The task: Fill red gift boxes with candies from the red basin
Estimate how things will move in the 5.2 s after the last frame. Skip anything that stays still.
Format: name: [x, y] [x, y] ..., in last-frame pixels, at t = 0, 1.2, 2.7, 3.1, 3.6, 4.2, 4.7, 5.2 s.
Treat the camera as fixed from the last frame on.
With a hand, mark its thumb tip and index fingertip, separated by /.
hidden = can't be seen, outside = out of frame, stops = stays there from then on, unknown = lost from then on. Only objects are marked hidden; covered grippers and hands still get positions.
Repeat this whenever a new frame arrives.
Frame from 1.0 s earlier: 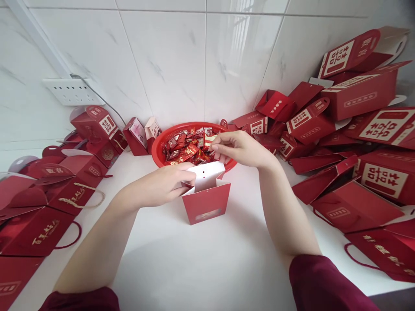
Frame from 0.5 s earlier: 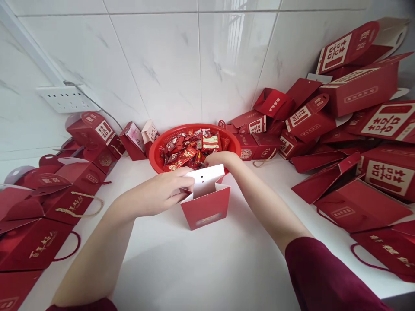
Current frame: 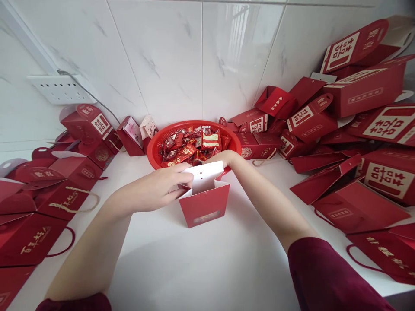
red gift box with white-lined fold-over flap: [204, 201] [204, 203] [201, 215] [201, 211] [204, 220] [201, 212] [200, 206] [195, 202]
left hand: [185, 186]/[180, 195] [185, 187]/[180, 196] [181, 209]/[185, 224] [184, 207]/[187, 220] [185, 221]/[175, 240] [179, 210]/[171, 230] [173, 208]/[169, 223] [176, 184]/[178, 196]
right hand: [208, 181]/[209, 178] [217, 148]/[209, 139] [242, 126]/[225, 120] [236, 129]/[231, 128] [193, 169]/[180, 176] [194, 177]/[190, 172] [182, 182]/[183, 187] [198, 158]/[193, 158]

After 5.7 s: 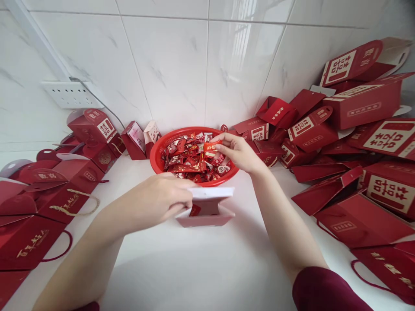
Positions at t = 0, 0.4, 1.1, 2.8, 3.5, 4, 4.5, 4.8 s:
red gift box with white-lined fold-over flap: [206, 208] [208, 227] [208, 224] hidden [202, 207] stops
small orange-red candy: [211, 148] [220, 145] hidden hidden hidden hidden hidden hidden
dark red candy packet with gold print: hidden hidden hidden [214, 251] [200, 188] [208, 171] [203, 179] [200, 190]
left hand: [186, 200]/[185, 214] [188, 226]/[189, 236] [190, 217]/[185, 233] unknown
right hand: [213, 147]/[210, 143] [219, 149]/[218, 144] [206, 177]/[207, 177] [218, 260]/[215, 250] [209, 185]/[201, 188] [212, 168]/[221, 170] [210, 169]/[214, 176] [211, 184]/[209, 188]

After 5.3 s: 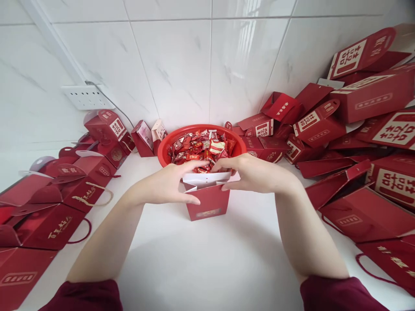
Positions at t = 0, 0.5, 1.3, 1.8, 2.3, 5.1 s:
red gift box with white-lined fold-over flap: [207, 197] [209, 199] [206, 203] [156, 174] [126, 156] [132, 135]
red gift box with gold lettering and cord handle: [393, 262] [393, 262] [393, 262] [393, 262] [393, 262] [413, 251]
left hand: [201, 198]/[206, 170] [198, 188]/[204, 194] unknown
right hand: [225, 186]/[215, 177] [218, 179]/[240, 184] [213, 190]/[221, 197] [222, 177]/[225, 182] [226, 173]/[227, 176] outside

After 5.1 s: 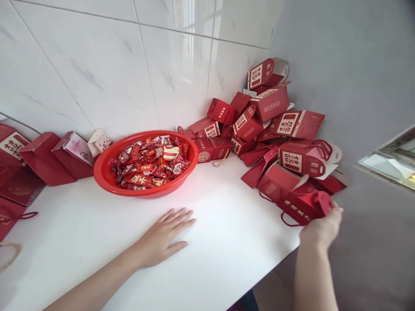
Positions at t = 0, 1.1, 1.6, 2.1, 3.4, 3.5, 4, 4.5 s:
red gift box with rounded flaps and white interior: [270, 103] [270, 103] [293, 128] hidden [170, 229] [172, 228] [157, 232] [165, 243]
red gift box with gold lettering and cord handle: [303, 206] [282, 207] stops
left hand: [186, 242]/[197, 220] [185, 242]/[196, 220] [185, 242]/[196, 220] [185, 242]/[196, 221] [139, 227]/[121, 235] [142, 228]/[125, 240] [138, 230]/[132, 233] [145, 238]/[131, 236]
right hand: [342, 206]/[333, 194] [331, 122]/[341, 117] [322, 113]/[323, 112] unknown

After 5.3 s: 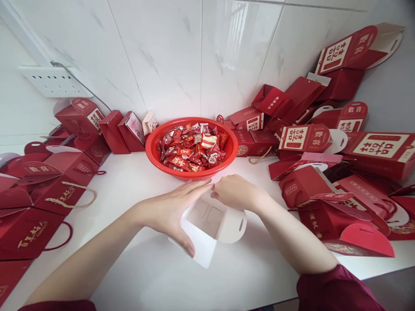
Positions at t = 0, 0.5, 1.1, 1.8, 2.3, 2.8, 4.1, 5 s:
red gift box with rounded flaps and white interior: [206, 221] [202, 219] [197, 202] stops
cream and red striped candy packet: [209, 141] [209, 141] [206, 141] [184, 150] [184, 150] [184, 150] hidden hidden
red candy packet with round white emblem: hidden hidden hidden hidden hidden [200, 174] [192, 204] [192, 204]
right hand: [213, 195]/[218, 196] [205, 195]/[211, 199] [210, 144]/[210, 139] [208, 143]/[205, 143] [210, 155]/[207, 146] [203, 181]/[203, 179] [206, 149]/[204, 149] [211, 152]/[204, 156]

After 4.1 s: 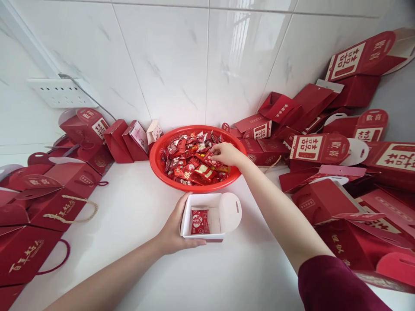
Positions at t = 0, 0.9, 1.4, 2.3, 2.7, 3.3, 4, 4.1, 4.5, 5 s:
small red wrapped candy: hidden hidden hidden [231, 172] [228, 176] [229, 174] [212, 234] stops
right hand: [213, 158]/[211, 158] [219, 162]/[212, 166] unknown

